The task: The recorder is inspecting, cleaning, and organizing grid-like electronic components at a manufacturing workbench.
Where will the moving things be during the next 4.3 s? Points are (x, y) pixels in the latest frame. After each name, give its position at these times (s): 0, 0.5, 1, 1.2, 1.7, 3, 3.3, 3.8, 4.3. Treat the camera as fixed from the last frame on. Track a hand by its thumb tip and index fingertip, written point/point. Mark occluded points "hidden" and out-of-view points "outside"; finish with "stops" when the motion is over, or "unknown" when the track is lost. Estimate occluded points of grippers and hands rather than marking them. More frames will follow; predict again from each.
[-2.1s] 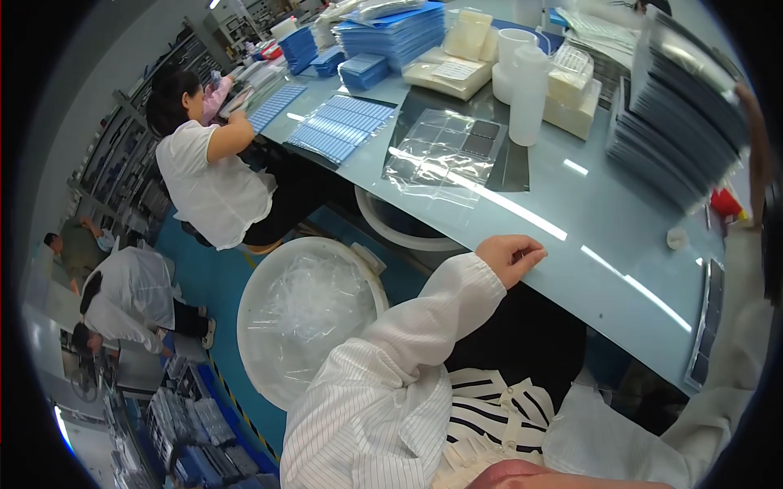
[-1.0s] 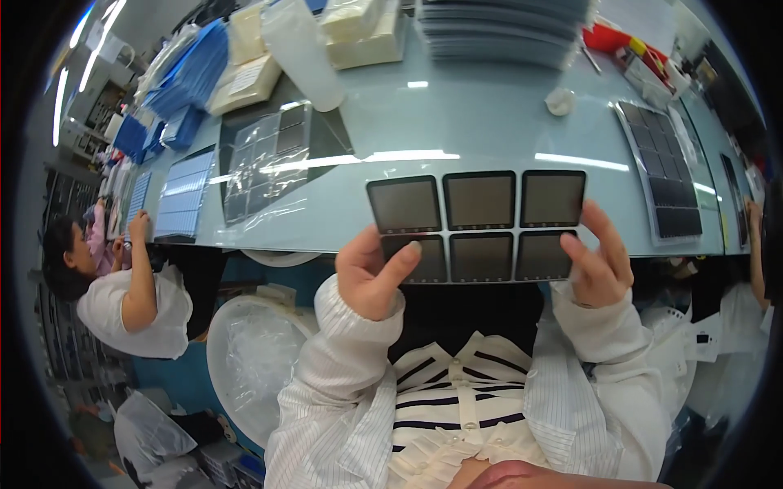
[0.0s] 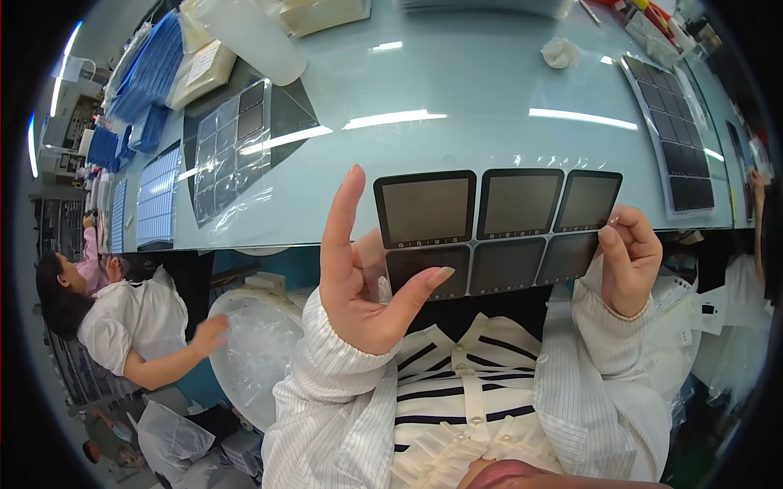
clear sheet of dark display panels: (502, 244) (470, 260) (463, 254) (450, 254) (423, 258) (453, 216) (488, 222) (525, 222) (547, 202)
left hand: (436, 273)/(347, 173) (401, 288)/(302, 197) (389, 280)/(276, 194) (376, 276)/(260, 198) (347, 281)/(239, 210) (352, 283)/(357, 266) (390, 288)/(395, 270) (433, 299)/(445, 277) (425, 302)/(438, 286)
right hand: (606, 230)/(603, 211) (593, 248)/(591, 232) (581, 248)/(585, 234) (569, 248)/(575, 234) (537, 269)/(555, 248) (607, 163)/(609, 156) (626, 172)/(629, 159) (646, 167)/(643, 152) (693, 122)/(682, 101)

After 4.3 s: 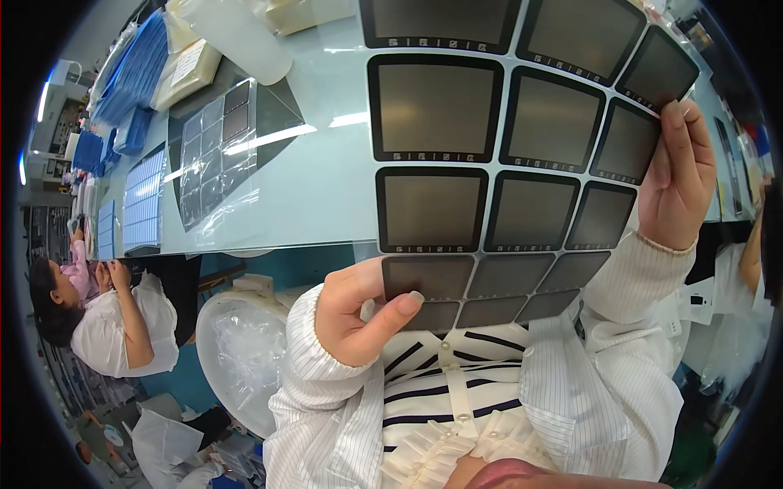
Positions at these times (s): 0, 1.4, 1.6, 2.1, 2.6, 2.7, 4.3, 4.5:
clear sheet of dark display panels: (529, 202) (407, 222) (416, 199) (448, 181) (528, 169) (534, 168) (441, 138) (451, 168)
left hand: (410, 303)/(423, 287) (307, 317)/(316, 304) (301, 312)/(308, 298) (326, 328)/(336, 315) (380, 329)/(370, 332) (382, 327)/(380, 325) (289, 291)/(257, 218) (280, 294)/(249, 221)
right hand: (678, 119)/(667, 99) (640, 37)/(616, 23) (649, 5)/(623, 1) (678, 11)/(649, 5) (701, 46)/(684, 48) (703, 47)/(686, 48) unknown

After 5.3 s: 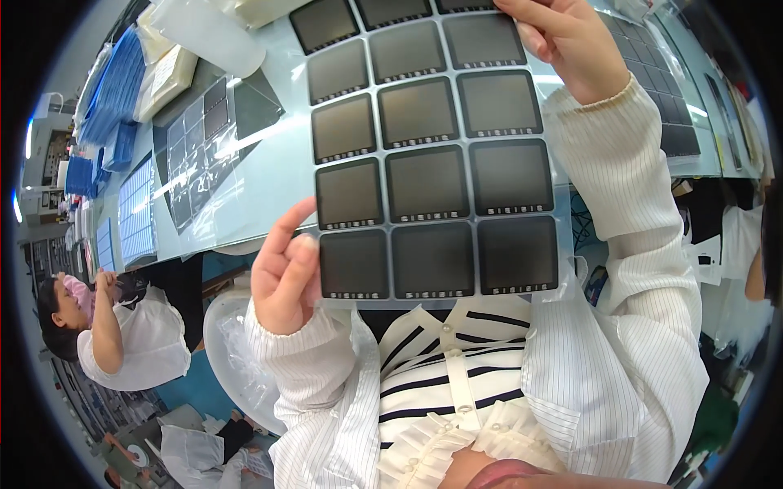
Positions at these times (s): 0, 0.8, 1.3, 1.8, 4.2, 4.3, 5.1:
clear sheet of dark display panels: (418, 112) (441, 147) (431, 156) (424, 158) (405, 129) (403, 131) (412, 119)
crumpled white wiping cloth: hidden hidden hidden (520, 15) (447, 143) (446, 158) (465, 94)
left hand: (305, 245)/(308, 202) (333, 267)/(336, 212) (326, 273)/(329, 218) (326, 264)/(327, 214) (336, 221)/(320, 187) (335, 222)/(318, 188) (333, 211)/(319, 177)
right hand: outside (521, 27)/(522, 38) (509, 43)/(510, 55) (496, 50)/(497, 61) (455, 159)/(449, 128) (462, 149)/(455, 119) (462, 113)/(457, 86)

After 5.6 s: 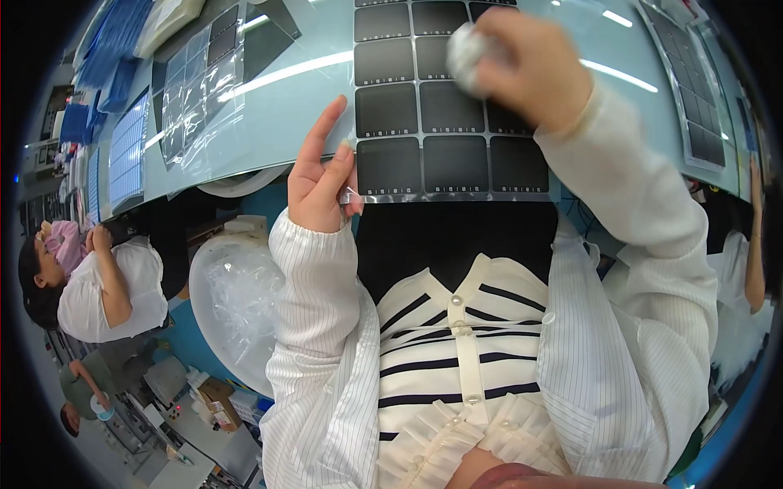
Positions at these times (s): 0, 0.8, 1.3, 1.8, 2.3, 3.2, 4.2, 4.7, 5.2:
clear sheet of dark display panels: (445, 61) (442, 65) (442, 75) (443, 61) (428, 124) (439, 164) (432, 172) (429, 169) (434, 157)
crumpled white wiping cloth: (470, 59) (394, 58) (372, 127) (558, 68) (479, 123) (392, 30) (490, 86) (493, 25) (358, 44)
left hand: (347, 149)/(337, 108) (349, 150)/(342, 111) (346, 158)/(336, 119) (345, 152)/(335, 108) (323, 208)/(319, 163) (334, 253)/(319, 185) (331, 257)/(317, 183) (331, 252)/(318, 185) (334, 246)/(318, 179)
right hand: (481, 73)/(474, 43) (418, 66)/(416, 39) (406, 119)/(389, 90) (545, 97)/(542, 67) (508, 142)/(493, 112) (406, 56)/(410, 43) (515, 131)/(503, 96) (492, 72)/(498, 49) (375, 68)/(374, 46)

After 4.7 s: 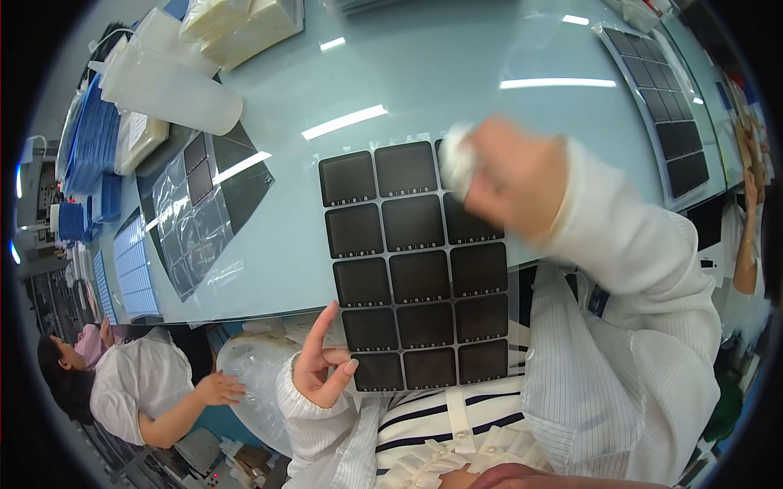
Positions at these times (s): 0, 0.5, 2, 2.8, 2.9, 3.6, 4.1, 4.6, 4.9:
clear sheet of dark display panels: (420, 276) (423, 263) (430, 244) (433, 243) (434, 243) (458, 258) (533, 284) (729, 154) (713, 137)
crumpled white wiping cloth: (458, 159) (332, 182) (338, 225) (432, 87) (498, 55) (544, 61) stops
left hand: (350, 365)/(326, 307) (351, 360)/(325, 303) (353, 351)/(323, 295) (353, 351)/(324, 295) (352, 351)/(324, 294) (413, 366)/(379, 300) (474, 381)/(493, 347) (431, 345)/(443, 309) (393, 308)/(400, 274)
right hand: (463, 198)/(466, 175) (353, 202)/(347, 181) (354, 206)/(345, 191) (446, 95)/(432, 67) (506, 60)/(494, 34) (582, 342)/(571, 316) (605, 280)/(595, 297) (705, 193)/(700, 202) (701, 174)/(702, 187)

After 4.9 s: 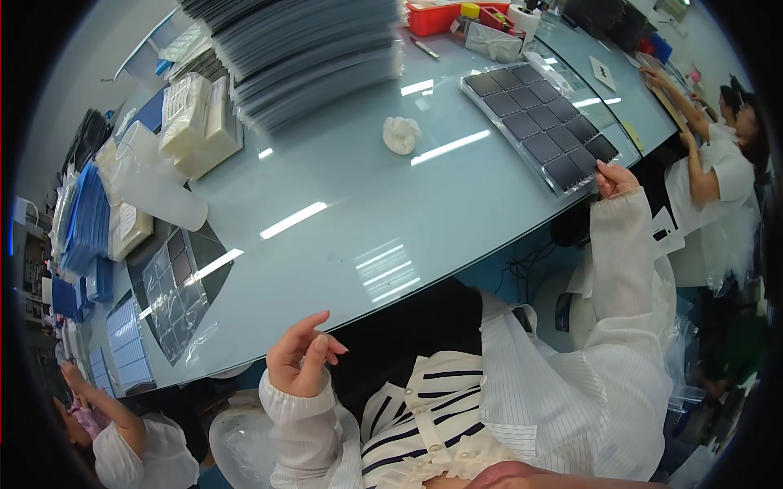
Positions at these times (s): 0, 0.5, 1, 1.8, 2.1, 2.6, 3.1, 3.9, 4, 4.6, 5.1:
clear sheet of dark display panels: (542, 119) (516, 131) stops
clear sheet of dark display panels: hidden hidden hidden hidden hidden hidden (309, 353) (366, 329) (360, 329) (343, 305) (360, 308)
left hand: (321, 339)/(324, 315) (308, 302)/(307, 283) (312, 304)/(310, 282) (315, 301)/(313, 282) (315, 302)/(314, 283) (314, 303)/(314, 283) (250, 385)/(270, 333) (231, 385)/(291, 338) (237, 393)/(288, 330) (289, 357)/(241, 318) (305, 352)/(257, 312)
right hand: (600, 157)/(605, 169) (598, 154)/(604, 173) outside outside outside unknown

